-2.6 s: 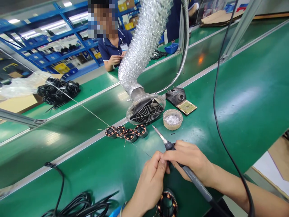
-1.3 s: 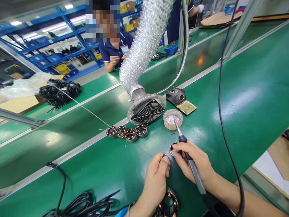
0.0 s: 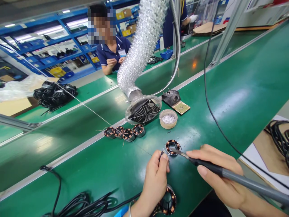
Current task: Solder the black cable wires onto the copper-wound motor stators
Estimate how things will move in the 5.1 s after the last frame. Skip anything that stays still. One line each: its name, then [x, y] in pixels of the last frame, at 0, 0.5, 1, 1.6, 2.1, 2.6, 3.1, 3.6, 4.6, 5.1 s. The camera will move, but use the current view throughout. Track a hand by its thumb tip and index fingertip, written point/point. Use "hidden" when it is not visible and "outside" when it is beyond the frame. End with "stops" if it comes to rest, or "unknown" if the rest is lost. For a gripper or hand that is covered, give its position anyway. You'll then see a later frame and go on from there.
grey soldering iron: [221, 172] [220, 167] [217, 175] [220, 175] [194, 137] [182, 155] [181, 153] [175, 150] [175, 151] [172, 154]
copper-wound motor stator: [173, 148] [173, 148] [173, 148] [173, 148] [173, 148] [171, 148] [170, 148] [169, 149] [168, 152] [164, 153]
coiled black cable: [85, 205] [85, 204] [86, 204] [86, 203] [86, 204] [85, 201] [83, 198] [82, 199] [77, 205] [96, 185]
thin silver solder wire: [82, 104] [83, 104] [84, 106] [85, 106] [85, 107] [79, 105] [77, 100] [76, 99] [77, 98] [89, 108]
left hand: [166, 152]/[166, 166] [165, 152]/[166, 166] [165, 153]/[167, 166] [165, 152]/[166, 166] [165, 153]/[167, 167] [165, 153]/[163, 161] [165, 153]/[164, 160] [162, 152]/[163, 158] [160, 150]/[159, 157] [163, 150]/[156, 160]
right hand: [198, 164]/[187, 154] [199, 161]/[192, 158] [198, 169]/[189, 164] [201, 170]/[193, 163] [184, 131]/[179, 125] [173, 152]/[168, 152] [173, 152]/[167, 153] [167, 149]/[160, 148] [168, 150]/[160, 149] [167, 151]/[160, 153]

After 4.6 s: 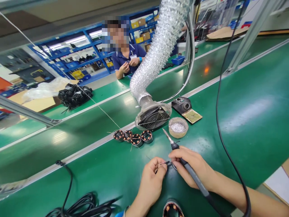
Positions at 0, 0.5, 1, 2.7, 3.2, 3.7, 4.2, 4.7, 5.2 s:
grey soldering iron: [185, 165] [182, 167] [186, 167] hidden [182, 185] [122, 141] [122, 107] [129, 132] [184, 169]
copper-wound motor stator: [178, 164] [175, 164] [178, 164] hidden [166, 182] [108, 145] [121, 110] [106, 116] [106, 116]
copper-wound motor stator: [173, 210] [173, 210] [173, 210] hidden [174, 205] [109, 157] [120, 113] [101, 122] [101, 122]
copper-wound motor stator: [136, 140] [136, 140] [136, 140] [136, 140] [136, 140] [136, 140] [136, 140] [136, 140] [147, 151]
copper-wound motor stator: [119, 136] [119, 136] [119, 136] [119, 136] [119, 136] [119, 136] [119, 136] [119, 136] [120, 157]
coiled black cable: [86, 206] [107, 189] [105, 191] outside outside outside [62, 131] stops
thin silver solder wire: [95, 102] [104, 113] [105, 109] [51, 154] [49, 154] [43, 147] [38, 142] [99, 118] [96, 121]
left hand: [169, 161]/[167, 168] [172, 162]/[164, 171] [173, 165]/[169, 173] outside/[61, 208] outside [7, 143]/[5, 139] [50, 151]/[57, 154] [109, 131]/[117, 129] [116, 148]/[123, 149]

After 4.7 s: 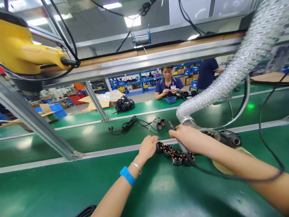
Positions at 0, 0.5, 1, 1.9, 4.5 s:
grey soldering iron: [181, 143] [251, 205] [221, 202] outside [227, 212]
copper-wound motor stator: [177, 158] [186, 173] [197, 192] outside [216, 215]
copper-wound motor stator: [159, 147] [160, 165] [189, 176] stops
coiled black cable: [87, 212] [87, 212] [87, 212] [87, 212] outside
thin silver solder wire: [150, 125] [149, 126] [158, 132] [153, 115] [144, 116]
left hand: [156, 138]/[159, 139] [159, 155]/[161, 159] [169, 173]/[169, 187] [200, 207]/outside outside
right hand: [179, 138]/[174, 138] [242, 209]/[240, 211] [204, 200]/[206, 188] outside/[215, 210] outside/[210, 200]

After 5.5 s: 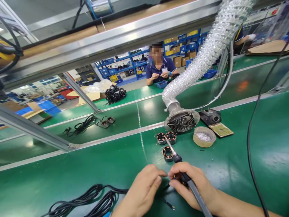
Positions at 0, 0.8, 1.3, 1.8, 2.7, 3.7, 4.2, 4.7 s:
grey soldering iron: [188, 180] [189, 174] [188, 177] [185, 180] [204, 175] [213, 176] [212, 175] [205, 181]
copper-wound motor stator: [180, 179] [185, 176] [185, 179] [182, 177] [185, 177] stops
coiled black cable: [79, 202] [78, 196] [77, 196] [82, 194] [98, 180] [102, 177] [101, 176] [96, 176]
thin silver solder wire: [138, 112] [137, 97] [145, 97] [136, 93] [139, 98] [139, 101] stops
left hand: [162, 177]/[166, 183] [171, 175]/[173, 193] [165, 168]/[166, 177] [173, 179]/[177, 182] [172, 166]/[167, 175] [170, 169]/[167, 176] stops
right hand: [175, 181]/[172, 175] [177, 178]/[174, 169] [172, 177]/[173, 168] [173, 174]/[166, 176] [191, 166]/[182, 155] [196, 172]/[191, 169] [196, 171]/[190, 169] [193, 177]/[185, 174]

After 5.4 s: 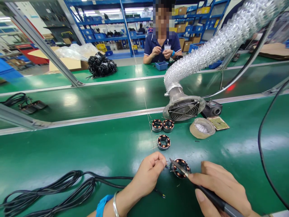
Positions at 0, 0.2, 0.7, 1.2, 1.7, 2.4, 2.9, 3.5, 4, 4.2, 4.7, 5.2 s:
grey soldering iron: [214, 198] [213, 198] [213, 203] [215, 200] [212, 184] [192, 183] [193, 183] [189, 178] [202, 178] [230, 196] [227, 193] [225, 199]
coiled black cable: [54, 186] [55, 186] [56, 185] [56, 185] [55, 186] [59, 185] [57, 188] [61, 187] [64, 186] [62, 188] [63, 188] [64, 187]
thin silver solder wire: [141, 81] [141, 82] [141, 82] [141, 82] [140, 82] [134, 77] [134, 76] [134, 77] [131, 75] [133, 76] [133, 78] [133, 78]
left hand: [165, 160]/[163, 168] [165, 160]/[163, 168] [166, 160]/[163, 168] [166, 160]/[163, 168] [165, 160]/[163, 167] [168, 162]/[163, 173] [167, 165]/[164, 174] [170, 163]/[164, 172] stops
right hand: [200, 187]/[190, 182] [199, 188]/[188, 183] [200, 193]/[189, 187] [201, 188]/[190, 180] [200, 176]/[194, 164] [177, 170]/[167, 168] [178, 170]/[168, 167] [177, 169]/[169, 164] [187, 166]/[179, 160] [204, 181]/[192, 168] [204, 183]/[196, 178] [203, 188]/[194, 182]

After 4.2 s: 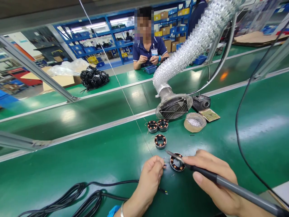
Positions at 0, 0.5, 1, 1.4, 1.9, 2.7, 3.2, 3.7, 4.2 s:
grey soldering iron: [216, 178] [214, 176] [213, 182] [218, 189] [218, 187] [186, 174] [188, 177] [191, 168] [206, 176]
coiled black cable: [67, 198] [68, 198] [69, 197] [69, 196] [70, 196] [67, 199] [64, 201] [69, 197] [75, 194]
left hand: [166, 157]/[164, 168] [166, 158]/[164, 168] [166, 159]/[164, 169] [166, 159]/[164, 170] [165, 159]/[163, 168] [166, 162]/[165, 175] [170, 163]/[166, 173] [169, 159]/[164, 171] [171, 162]/[164, 173]
right hand: [195, 170]/[183, 160] [196, 172]/[188, 168] [195, 176]/[186, 173] [199, 180]/[190, 175] [199, 179]/[189, 171] [174, 164]/[165, 166] [177, 166]/[170, 170] [177, 161]/[172, 161] [191, 166]/[182, 157]

